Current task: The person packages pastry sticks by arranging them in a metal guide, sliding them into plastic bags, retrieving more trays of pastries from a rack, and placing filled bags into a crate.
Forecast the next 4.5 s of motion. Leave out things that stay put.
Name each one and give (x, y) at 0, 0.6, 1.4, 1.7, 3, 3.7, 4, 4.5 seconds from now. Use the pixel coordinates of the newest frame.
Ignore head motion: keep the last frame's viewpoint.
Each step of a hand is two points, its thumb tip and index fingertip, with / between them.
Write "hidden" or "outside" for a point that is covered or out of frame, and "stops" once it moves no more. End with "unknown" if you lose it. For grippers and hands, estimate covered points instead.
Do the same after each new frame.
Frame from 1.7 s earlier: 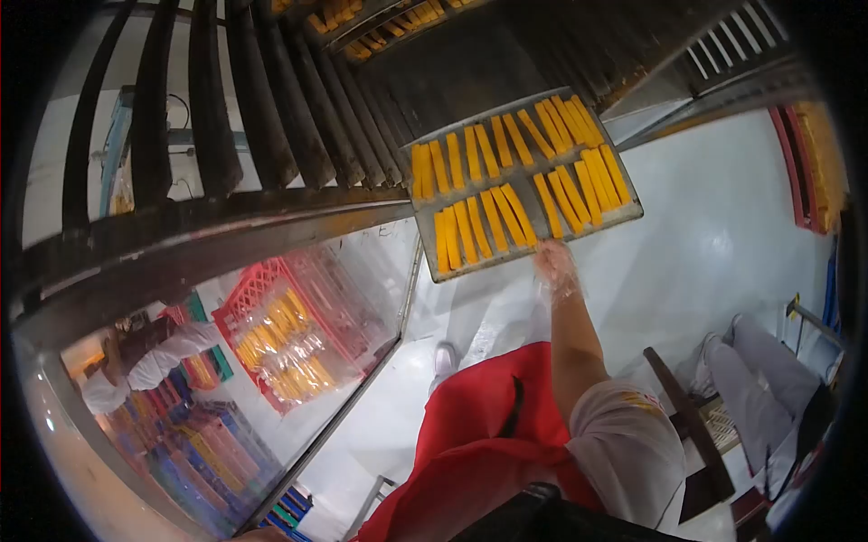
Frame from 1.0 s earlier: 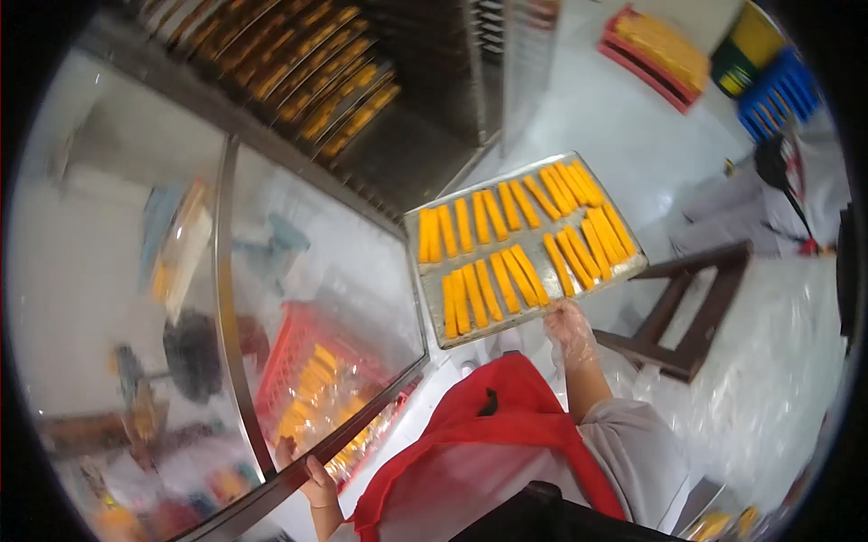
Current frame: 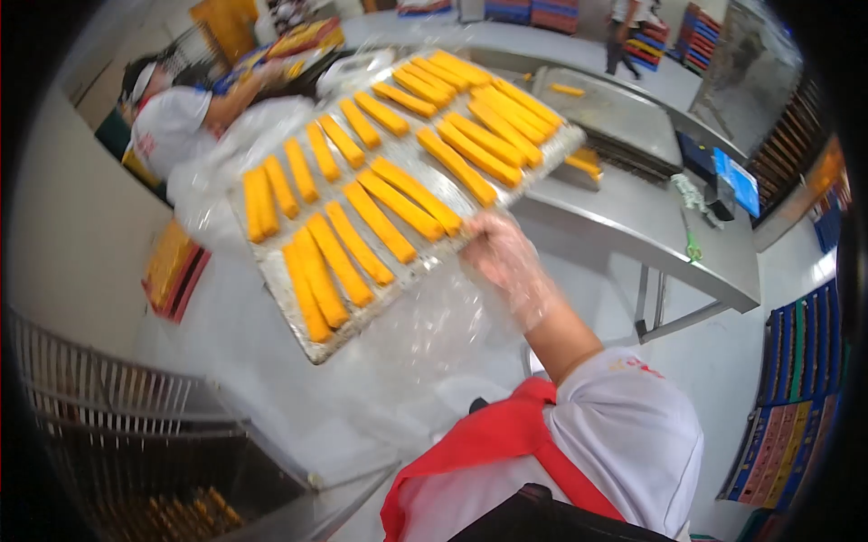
metal baking tray of pastry sticks: (400, 183) (670, 158) (630, 141) (605, 117) (602, 108) stops
yellow pastry stick: (567, 91) (567, 91) (539, 77) (566, 72) (600, 103) stops
left hand: (318, 525)/(315, 530) (483, 156)/(474, 153) (526, 79)/(525, 74) (549, 70)/(546, 63) (509, 141)/(507, 134) (515, 148)/(516, 142) (508, 150)/(507, 143) (539, 135)/(539, 130)
right hand: (464, 222)/(447, 195) (705, 192)/(706, 192) (651, 149)/(646, 149) (613, 129)/(610, 136) (659, 114)/(674, 107) (602, 101)/(604, 111) (650, 121)/(663, 121) (658, 128)/(665, 131)

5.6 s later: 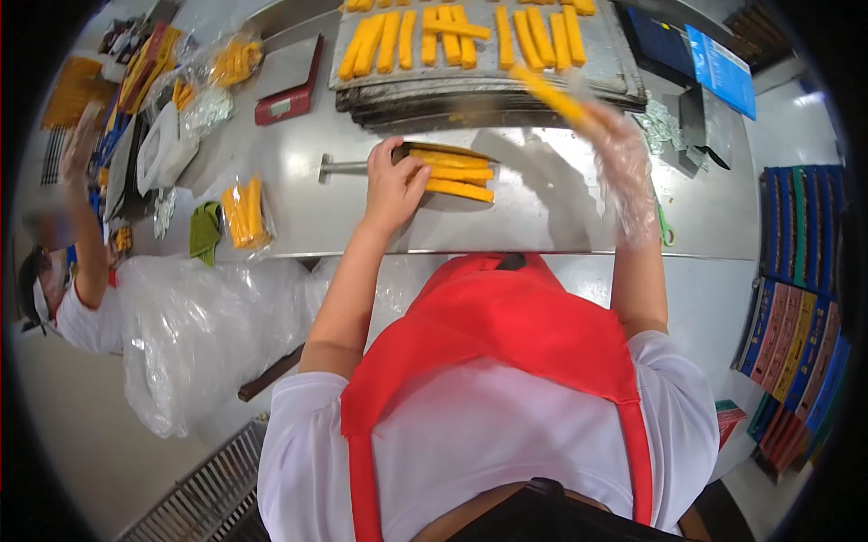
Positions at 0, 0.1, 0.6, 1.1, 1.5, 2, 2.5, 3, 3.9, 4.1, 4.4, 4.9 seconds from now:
yellow pastry stick: (551, 96) (599, 45) (557, 19) (571, 33) (571, 33) (571, 33) hidden hidden hidden hidden hidden hidden
yellow pastry stick: hidden hidden hidden (519, 171) (519, 181) (456, 176) (456, 176) (456, 176) (456, 176) (456, 176) (456, 176) hidden
bunch of yellow pastry sticks: hidden hidden hidden hidden hidden hidden (571, 35) (571, 35) (574, 25) (572, 29) (509, 185) (504, 185)
left hand: (426, 172)/(421, 165) (429, 174)/(424, 168) (435, 187)/(427, 175) (441, 192)/(437, 182) (440, 194)/(435, 181) (420, 196)/(405, 171) (393, 212)/(378, 193) (401, 216)/(388, 195) (402, 221)/(387, 200) (407, 202)/(396, 181) (420, 161)/(427, 151) (458, 155)/(466, 147)
right hand: (579, 126)/(574, 111) (605, 80)/(605, 71) (573, 52)/(585, 37) (549, 185)/(546, 166) (547, 195)/(539, 176) (555, 73)/(578, 43) (575, 47)/(592, 47) (559, 66)/(587, 40) (566, 49)/(590, 32) (568, 64)/(581, 34) (537, 220)/(519, 163) (547, 184)/(574, 142)

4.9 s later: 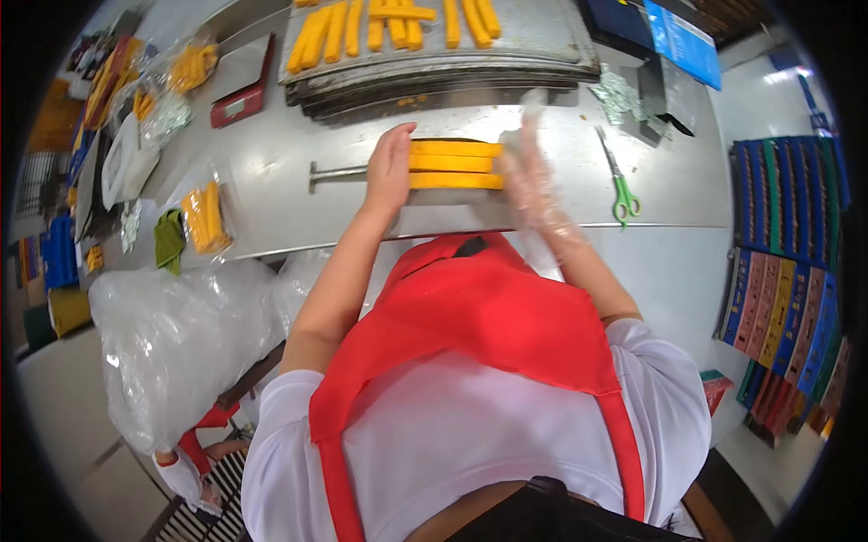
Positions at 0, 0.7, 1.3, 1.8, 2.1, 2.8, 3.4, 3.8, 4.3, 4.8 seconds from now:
clear plastic pastry bag: hidden hidden hidden hidden hidden hidden (230, 326) (277, 248) (318, 275) (324, 279)
left hand: (405, 136)/(414, 128) (340, 218)/(334, 207) (354, 322)/(355, 318) (351, 310)/(349, 315) (361, 301)/(361, 306) (315, 348)/(312, 348) (202, 325)/(198, 314) (209, 262)/(225, 237) (249, 242)/(284, 241) (279, 264)/(300, 256)
right hand: (498, 157)/(524, 113) (604, 115)/(617, 112) (628, 108)/(627, 104) (686, 116)/(698, 108) (690, 111)/(699, 110) (643, 45)/(642, 42) (295, 234)/(296, 220) (281, 245)/(289, 240) (339, 276)/(350, 262) (353, 272)/(357, 263)

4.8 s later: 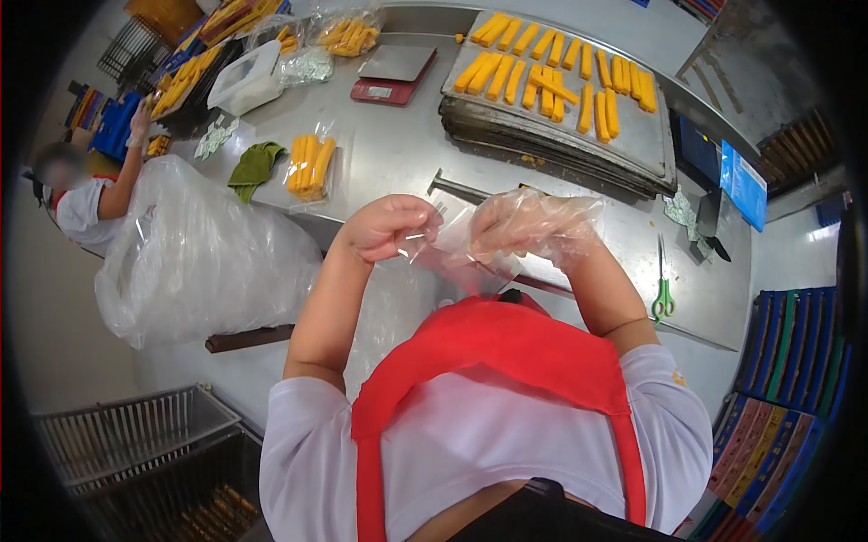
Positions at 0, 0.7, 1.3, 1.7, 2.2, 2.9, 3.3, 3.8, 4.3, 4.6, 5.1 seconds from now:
bunch of yellow pastry sticks: (553, 216) (553, 216) (553, 216) (553, 216) (553, 216) (553, 216) (563, 221) (622, 242) (556, 246) (549, 228) (539, 223)
metal guide with plunger: (550, 219) (550, 219) (550, 219) (550, 219) (550, 219) (550, 219) (557, 223) (614, 244) (557, 248) (548, 230) (535, 223)
small pale green sachet: hidden hidden (497, 229) (485, 235) (494, 213) hidden hidden (388, 148) (433, 170) hidden hidden
clear plastic pastry bag: (454, 247) (427, 275) (173, 370) (279, 312) (313, 337) (335, 146) (398, 147) (421, 161) (455, 185) (533, 222) (522, 222)
left hand: (421, 217)/(436, 222) (377, 281)/(395, 266) (235, 362)/(229, 341) (267, 378)/(259, 359) (272, 354)/(266, 320) (304, 184)/(321, 120) (402, 168)/(432, 137) (436, 194)/(466, 166) (494, 207)/(519, 176) (572, 267)/(594, 244) (509, 242)/(538, 193)
right hand: (489, 248)/(488, 246) (494, 265)/(496, 259) (496, 250)/(478, 233) (492, 255)/(482, 244) (505, 221)/(495, 201) (463, 167)/(455, 168) (532, 193)/(494, 207) (616, 272)/(599, 276) (591, 284)/(590, 295) (587, 271)/(580, 269) (572, 239)/(571, 246)

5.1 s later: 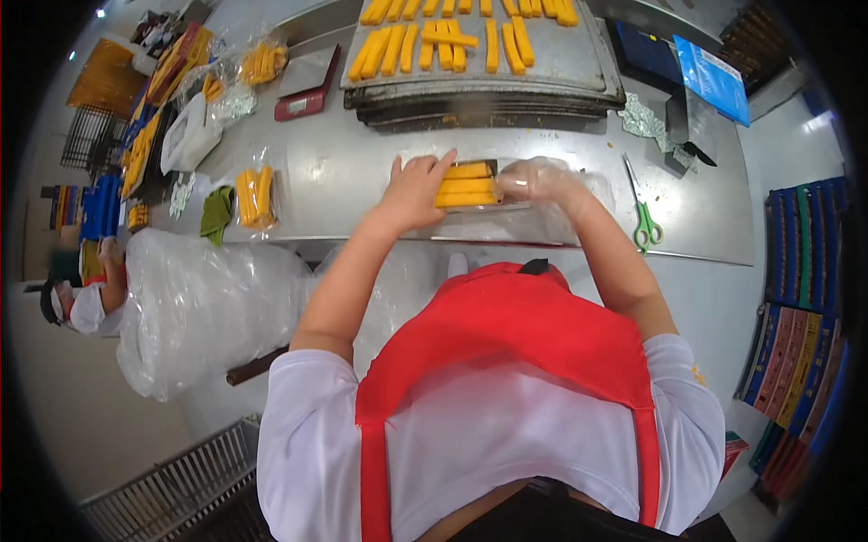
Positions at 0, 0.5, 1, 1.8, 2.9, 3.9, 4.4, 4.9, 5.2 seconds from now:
bunch of yellow pastry sticks: (458, 184) (461, 187) (420, 187) hidden hidden hidden hidden hidden hidden
metal guide with plunger: (461, 184) (465, 186) (555, 182) (517, 157) stops
clear plastic pastry bag: (454, 186) (448, 187) (417, 188) (295, 64) (288, 71) stops
left hand: (441, 212)/(454, 153) (451, 213)/(454, 152) (414, 208)/(418, 150) (293, 75)/(275, 48) (189, 217)/(163, 203) (268, 95)/(249, 62) (256, 116)/(240, 89) (236, 158)/(222, 138) (244, 149)/(231, 128)
right hand: (500, 190)/(508, 197) (493, 187)/(523, 160) (601, 181)/(604, 159) (503, 64)/(512, 61) (505, 65)/(518, 62) (438, 43)/(435, 32) (386, 56)/(392, 46) outside (551, 15)/(557, 18)

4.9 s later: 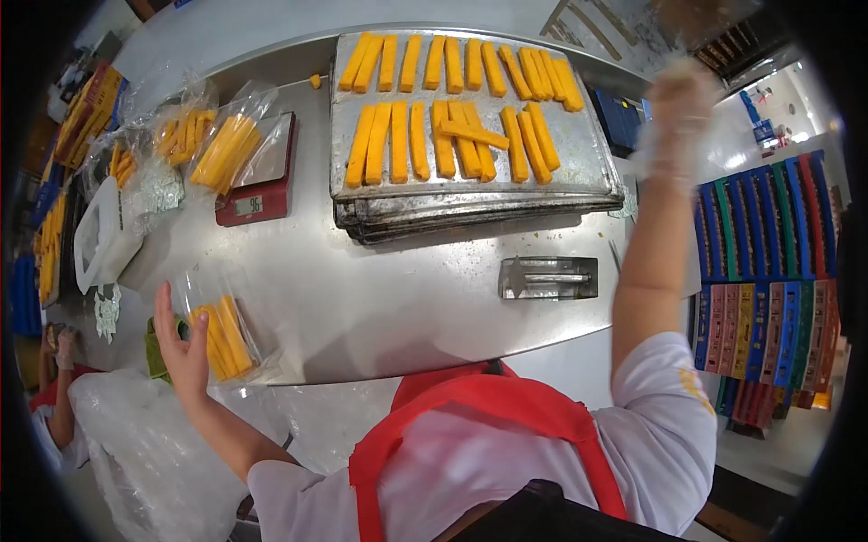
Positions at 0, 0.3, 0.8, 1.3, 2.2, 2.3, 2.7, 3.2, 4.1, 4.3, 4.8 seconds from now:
clear plastic pastry bag: (228, 149) (228, 149) (228, 149) (228, 149) (227, 159) (224, 182) (304, 293) (392, 365) (318, 371) (299, 341) (259, 335)
yellow pastry stick: (544, 135) (544, 135) (559, 129) (564, 135) stops
yellow pastry stick: (533, 146) (533, 146) (533, 146) (530, 138) (327, 65) (360, 38) (386, 249) hidden hidden hidden hidden
left hand: (200, 314)/(169, 283) (212, 303)/(181, 269) unknown
right hand: (650, 75)/(652, 78) (580, 114)/(582, 116) (563, 157)/(570, 152) (545, 168)/(544, 168) (362, 72)/(365, 52) (415, 47)/(406, 25) (449, 240)/(435, 233) (428, 377)/(409, 380) (357, 315)/(342, 296) (345, 341)/(342, 311) (266, 339)/(265, 319)

